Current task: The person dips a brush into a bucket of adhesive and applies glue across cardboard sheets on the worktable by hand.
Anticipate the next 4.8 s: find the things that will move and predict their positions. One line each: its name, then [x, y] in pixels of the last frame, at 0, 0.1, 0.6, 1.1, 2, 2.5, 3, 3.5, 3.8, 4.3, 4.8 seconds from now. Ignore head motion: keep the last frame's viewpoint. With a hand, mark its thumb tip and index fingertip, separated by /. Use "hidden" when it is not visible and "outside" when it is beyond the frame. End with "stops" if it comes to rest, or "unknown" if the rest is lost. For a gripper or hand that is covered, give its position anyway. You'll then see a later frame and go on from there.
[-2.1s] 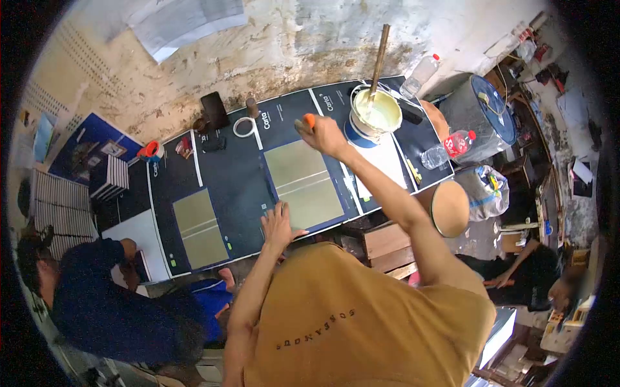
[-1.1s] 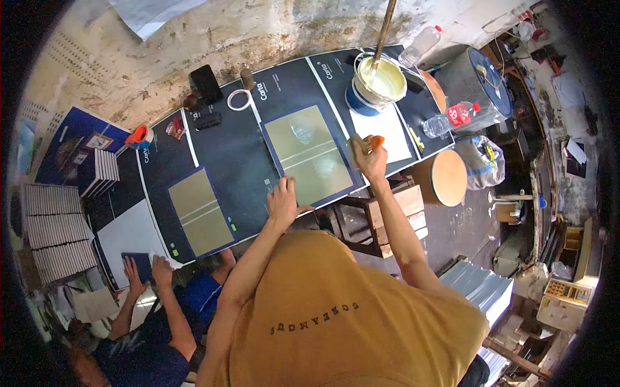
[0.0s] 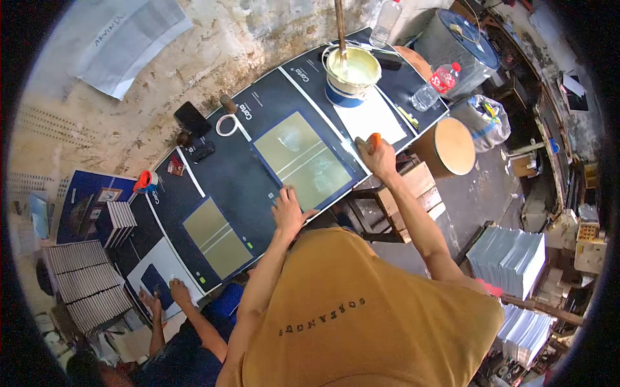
wide glue brush with orange-tipped handle: [367, 146] [353, 137] [303, 124] [298, 101] [247, 130] [283, 87] [288, 118] [327, 125] [326, 142] [369, 153] [348, 179]
right hand: [355, 144]/[366, 149] [343, 135]/[349, 139] [300, 124]/[304, 117] [292, 106]/[300, 101] [244, 139]/[248, 128] [274, 98]/[280, 90] [284, 117]/[289, 111] [317, 123]/[324, 121] [320, 142]/[325, 141] [357, 147]/[366, 152] [338, 173]/[346, 178]

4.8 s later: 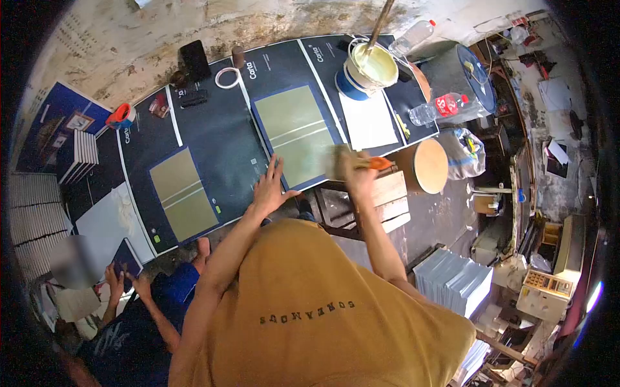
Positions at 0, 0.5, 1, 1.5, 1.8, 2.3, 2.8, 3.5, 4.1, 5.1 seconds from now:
wide glue brush with orange-tipped handle: [351, 163] [334, 146] [317, 114] [313, 79] [274, 88] [340, 54] [283, 131] [263, 135] [270, 168] [304, 166]
left hand: [296, 193]/[278, 159] [297, 193]/[280, 159] [299, 193]/[283, 158] [287, 182]/[282, 158] [287, 181]/[283, 159] [277, 156]/[264, 148] [311, 87]/[291, 101] [312, 87]/[290, 94] [314, 91]/[294, 93] [315, 99]/[292, 93]
right hand: [344, 155]/[348, 162] [329, 146]/[337, 142] [307, 109]/[316, 114] [311, 83]/[317, 79] [272, 92]/[272, 88] [342, 50]/[341, 53] [284, 133]/[270, 127] [265, 137]/[255, 131] [279, 174]/[270, 164] [306, 173]/[296, 160]

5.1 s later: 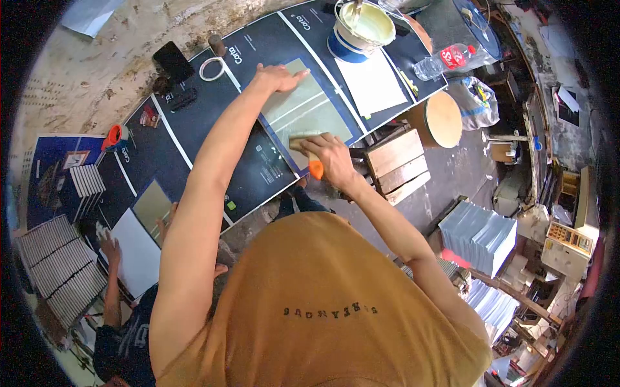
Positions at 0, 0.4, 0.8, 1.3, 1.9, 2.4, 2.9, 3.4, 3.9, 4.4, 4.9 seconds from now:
wide glue brush with orange-tipped handle: [310, 150] [316, 184] [319, 189] [319, 188] [310, 127] [326, 124] [341, 124] [370, 138] [438, 209] [331, 116] [352, 78]
left hand: [309, 73]/[283, 70] [308, 73]/[282, 71] [307, 73]/[281, 72] [305, 74]/[282, 75] [310, 72]/[287, 74] [310, 73]/[287, 76] [306, 74]/[282, 71] [297, 73]/[277, 74] [297, 88]/[290, 82] [323, 166]/[308, 151] [323, 163]/[307, 144]
right hand: [314, 157]/[300, 145] [317, 193]/[304, 183] [324, 201]/[312, 192] [322, 193]/[308, 187] [315, 136]/[302, 129] [329, 132]/[315, 128] [340, 132]/[331, 130] [364, 149]/[366, 145] [447, 214]/[447, 203] [325, 110]/[331, 112] [345, 71]/[348, 79]

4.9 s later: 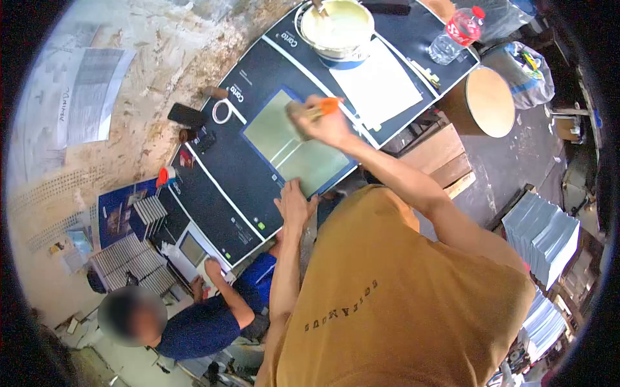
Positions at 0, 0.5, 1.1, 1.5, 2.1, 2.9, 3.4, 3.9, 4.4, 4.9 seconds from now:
wide glue brush with orange-tipped handle: [309, 115] [297, 103] [321, 91] [258, 57] [233, 127] [246, 178] [326, 91] [345, 128] [359, 167] [396, 166]
right hand: [294, 115]/[307, 116] [281, 108]/[295, 108] [307, 95]/[316, 91] [252, 67]/[262, 57] [226, 136]/[230, 125] [246, 181]/[249, 175] [318, 90]/[326, 90] [338, 129]/[347, 124] [356, 163]/[365, 160] [382, 158]/[394, 162]

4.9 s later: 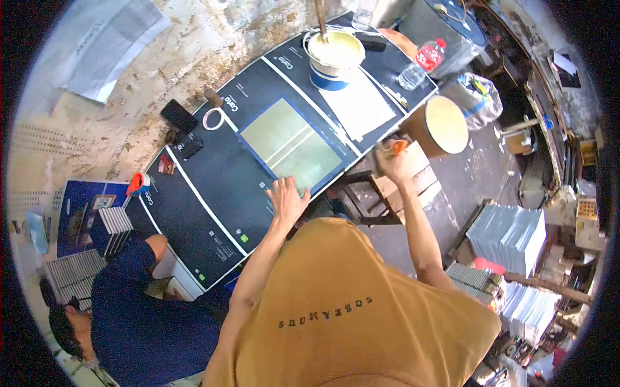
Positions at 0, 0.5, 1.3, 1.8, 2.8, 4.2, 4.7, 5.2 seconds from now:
wide glue brush with orange-tipped handle: [387, 154] [349, 147] [319, 132] [340, 100] [228, 122] [265, 140] [372, 84] [374, 129]
left hand: [306, 190]/[292, 178] [305, 197]/[295, 188] [303, 198]/[286, 183] [304, 197]/[288, 186] [323, 181]/[312, 174] [314, 182]/[290, 180] [274, 168]/[262, 171] [260, 165]/[254, 167]
right hand: [377, 147]/[385, 151] [341, 145]/[350, 147] [313, 132]/[318, 130] [330, 101]/[338, 100] [227, 126]/[225, 118] [270, 141]/[263, 137] [370, 85]/[371, 81] [371, 124]/[376, 120]

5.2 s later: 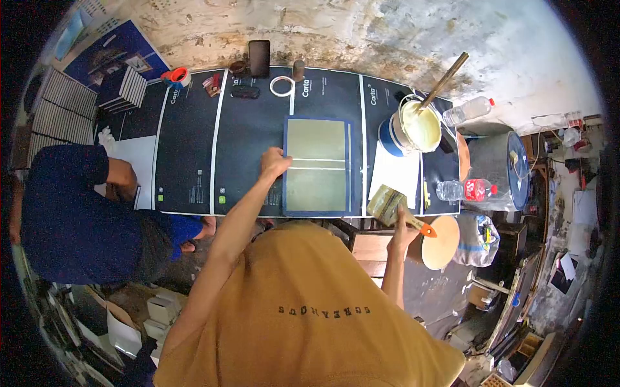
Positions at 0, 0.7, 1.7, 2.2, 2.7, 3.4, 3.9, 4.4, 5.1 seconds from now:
wide glue brush with orange-tipped handle: [398, 212] [393, 173] [422, 220] [468, 147] [423, 124] [440, 126] [427, 110] [359, 134] [386, 184]
blue-edged cardboard book cover: [317, 165] [309, 165] [190, 173] stops
left hand: [289, 158]/[283, 155] [279, 164]/[277, 165] [165, 168]/[159, 167] [208, 207]/[203, 208] [248, 246]/[249, 248] [246, 231]/[245, 230] [289, 192]/[279, 173] [306, 213]/[300, 174] [300, 216]/[295, 178]
right hand: [400, 207]/[404, 207] [389, 171]/[394, 172] [426, 215]/[424, 219] [474, 145]/[470, 143] [427, 119]/[431, 120] [440, 106]/[443, 108] [417, 98]/[431, 77] [351, 129]/[357, 134] [378, 172]/[380, 184]

